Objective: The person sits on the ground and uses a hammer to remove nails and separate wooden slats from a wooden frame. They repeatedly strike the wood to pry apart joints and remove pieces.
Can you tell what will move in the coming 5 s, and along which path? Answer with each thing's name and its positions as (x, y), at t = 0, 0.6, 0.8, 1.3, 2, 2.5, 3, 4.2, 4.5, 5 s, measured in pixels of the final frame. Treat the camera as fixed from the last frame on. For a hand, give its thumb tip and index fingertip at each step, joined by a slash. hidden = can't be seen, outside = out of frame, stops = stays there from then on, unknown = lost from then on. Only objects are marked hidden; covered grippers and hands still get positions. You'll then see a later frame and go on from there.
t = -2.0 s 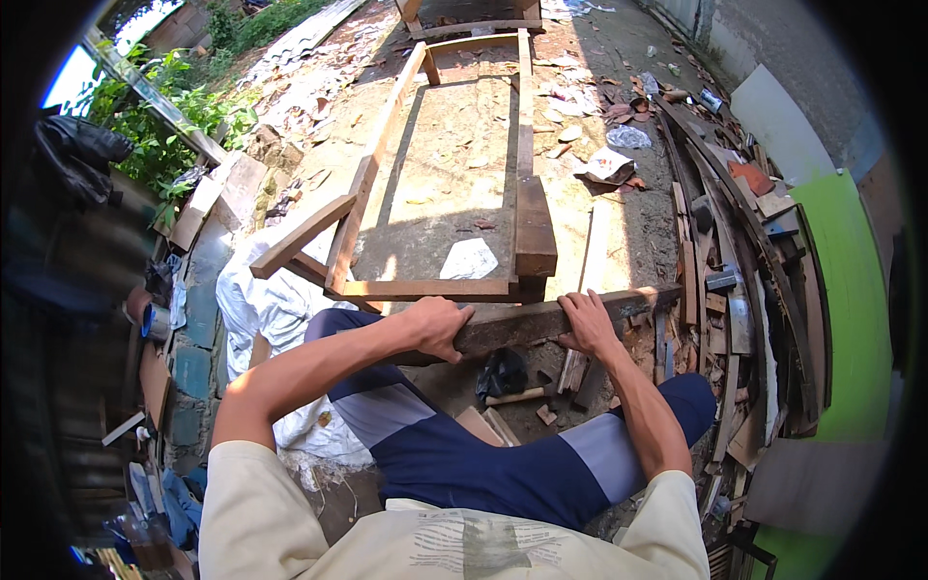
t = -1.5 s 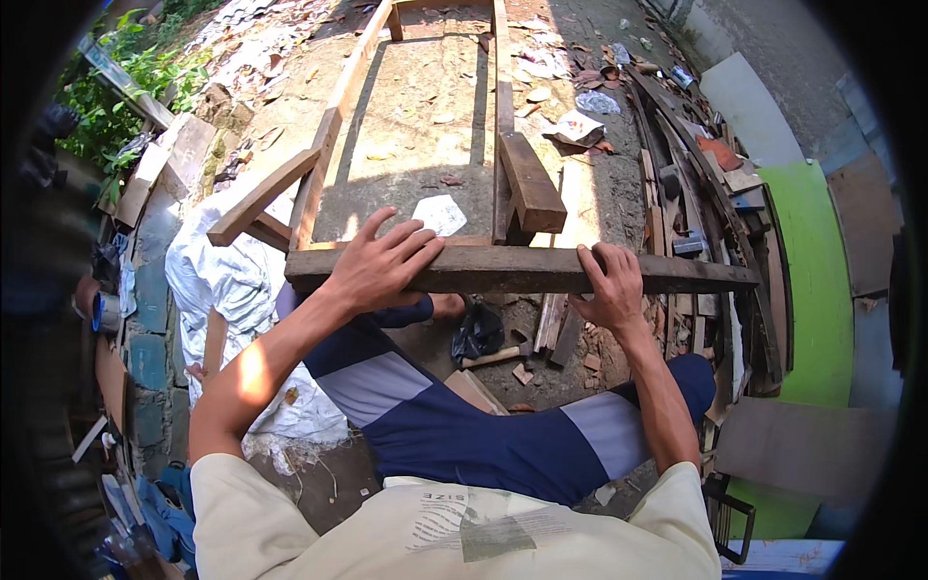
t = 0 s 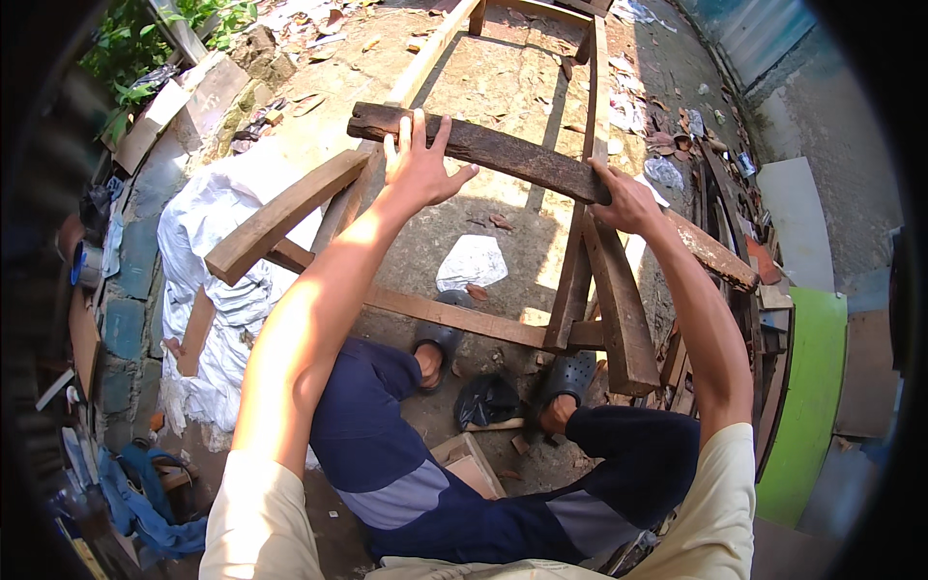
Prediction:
dark weathered wooden beam: (566, 174) (549, 174) (552, 175) (556, 177) (560, 183) (563, 182) (558, 181) (553, 184) stops
left hand: (475, 170)/(446, 115) (447, 185)/(431, 126) (447, 185)/(430, 126) (446, 192)/(429, 129) (445, 191)/(418, 135) (473, 182)/(451, 199) (479, 177)/(462, 196) (483, 150)/(482, 162) (484, 150)/(472, 170) (482, 152)/(465, 175)
right hand: (595, 207)/(592, 158) (559, 196)/(558, 156) (562, 199)/(570, 158) (616, 218)/(633, 189) (604, 215)/(624, 187) (604, 215)/(622, 181) (614, 224)/(618, 179) (616, 225)/(612, 184) (619, 234)/(620, 183) (630, 219)/(619, 181)

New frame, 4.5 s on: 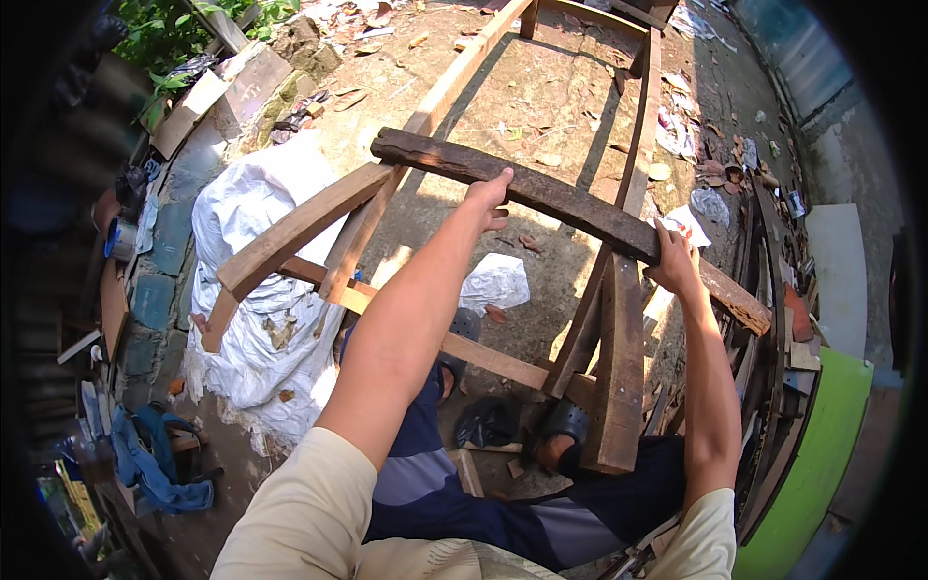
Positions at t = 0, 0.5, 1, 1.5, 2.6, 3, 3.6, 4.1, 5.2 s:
left hand: (513, 170)/(502, 189) (510, 173)/(493, 194) (468, 161)/(463, 186) (437, 185)/(421, 182) (381, 194)/(357, 188) (382, 188)/(362, 185) (378, 189)/(366, 182) (422, 187)/(411, 125) (517, 232)/(519, 164)
right hand: (648, 275)/(657, 219) (662, 260)/(656, 217) (661, 265)/(658, 219) (656, 265)/(655, 215) (611, 246)/(621, 202) (609, 240)/(621, 204) (611, 229)/(618, 202) (662, 222)/(666, 229) (650, 268)/(657, 259)

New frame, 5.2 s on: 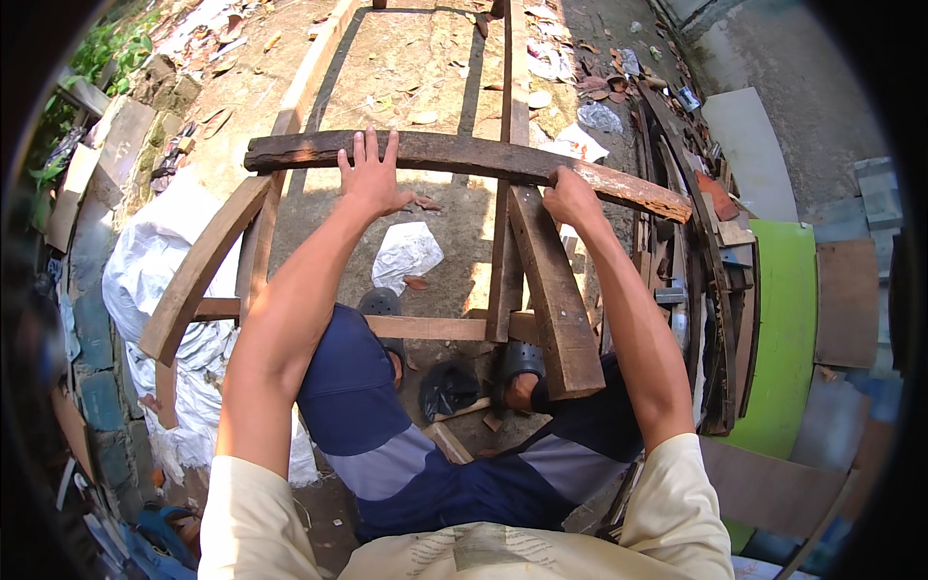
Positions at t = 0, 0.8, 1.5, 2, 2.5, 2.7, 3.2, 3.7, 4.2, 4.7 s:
left hand: (409, 199)/(392, 132) (392, 188)/(379, 132) (354, 186)/(318, 132) (401, 178)/(399, 149) (377, 175)/(355, 128) (378, 175)/(353, 127) (380, 171)/(355, 126) (375, 174)/(351, 132) (363, 188)/(348, 140) (369, 159)/(357, 165)
right hand: (552, 191)/(557, 181) (542, 187)/(541, 148) (538, 187)/(540, 149) (537, 188)/(539, 148) (537, 188)/(539, 149) (537, 187)/(540, 149) (538, 187)/(542, 149) (537, 182)/(539, 147) (540, 182)/(542, 146) (522, 175)/(541, 142)

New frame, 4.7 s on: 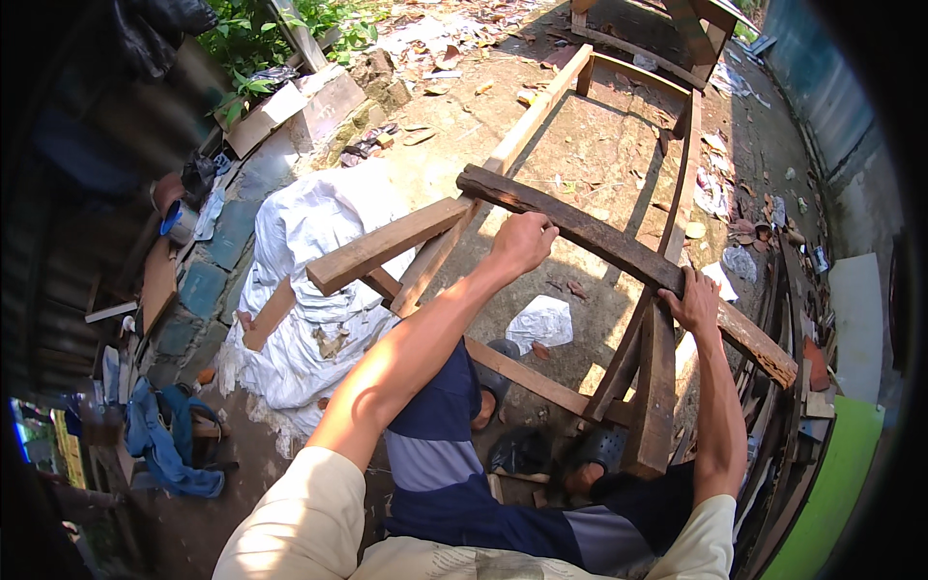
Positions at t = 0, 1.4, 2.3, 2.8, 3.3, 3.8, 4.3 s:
dark weathered wooden beam: (638, 258) (737, 395) (718, 421) (667, 505) (649, 511) stops
left hand: (557, 230)/(545, 231) (754, 363)/(740, 363) (758, 374)/(741, 370) (718, 440)/(719, 392) (678, 423)/(686, 380) (683, 406)/(687, 374) (658, 440)/(671, 414)
right hand: (664, 292)/(687, 269) (730, 480)/(759, 480) (681, 512)/(718, 508) (651, 543)/(681, 539) (629, 549)/(653, 545) (629, 546)/(652, 542) (637, 541)/(661, 538)

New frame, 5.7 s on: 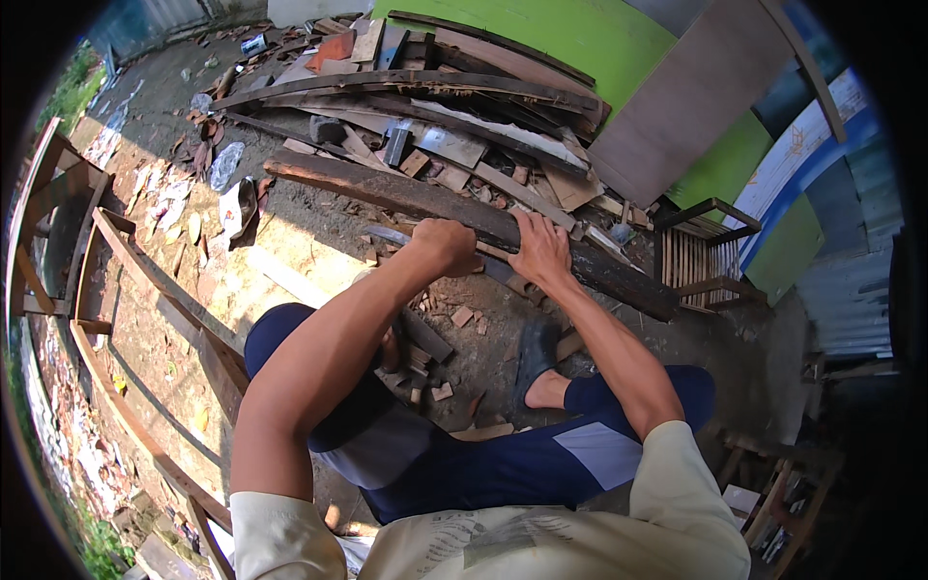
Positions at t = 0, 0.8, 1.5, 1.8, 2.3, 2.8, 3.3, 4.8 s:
dark weathered wooden beam: (478, 220) (476, 263) stops
long splintered plank with attached slats: (420, 78) (420, 78) (420, 78) (420, 78) (420, 78) (423, 83) (397, 109) (378, 267)
left hand: (479, 263)/(455, 253) (414, 256)/(395, 255) (434, 259)/(419, 259) (426, 260)/(410, 255) (438, 255)/(426, 249) (451, 267)/(446, 244) (466, 282)/(460, 260) (387, 268)/(401, 278)
right hand: (517, 253)/(517, 211) (484, 285)/(493, 287) (524, 214)/(528, 211) (505, 199)/(510, 191) (499, 141)/(505, 122) (523, 99)/(519, 83) (494, 150)/(506, 124) (445, 292)/(433, 311)

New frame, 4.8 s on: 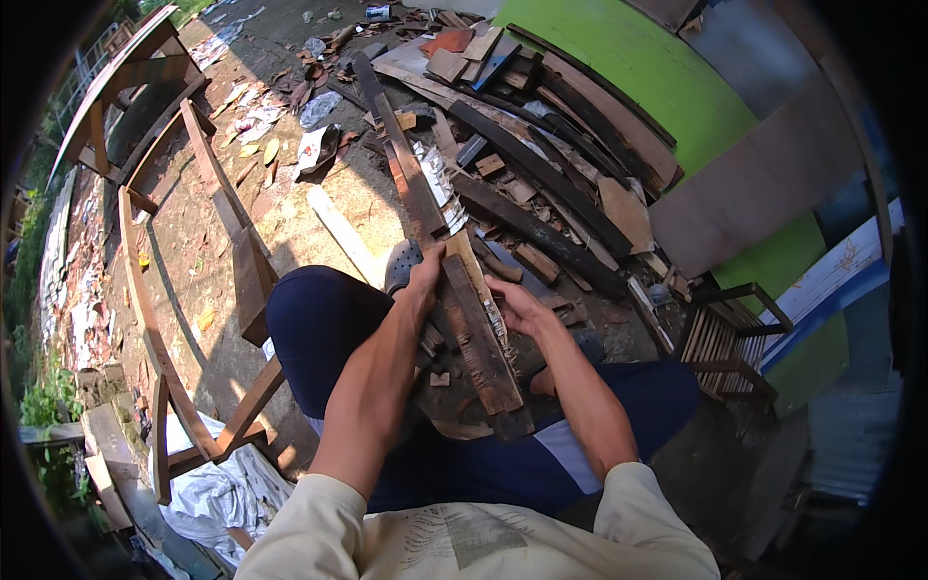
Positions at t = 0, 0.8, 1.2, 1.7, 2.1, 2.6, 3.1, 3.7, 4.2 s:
long splintered plank with attached slats: (432, 239) (448, 257) (444, 256) (447, 250) (443, 243) (426, 236) (399, 257) (403, 242) (418, 243)
left hand: (440, 241)/(449, 258) (456, 266)/(437, 287) (449, 271)/(441, 288) (455, 260)/(471, 275) (465, 276)/(475, 288) (454, 277)/(463, 290) (431, 279)/(434, 294) (433, 273)/(432, 288) (453, 271)/(443, 291)
right hand: (484, 276)/(467, 291) (485, 354)/(507, 348) (481, 352)/(498, 345) (494, 346)/(509, 343) (464, 386)/(507, 353) (473, 384)/(504, 348) (475, 384)/(497, 344) (469, 372)/(491, 332) (456, 371)/(482, 334)

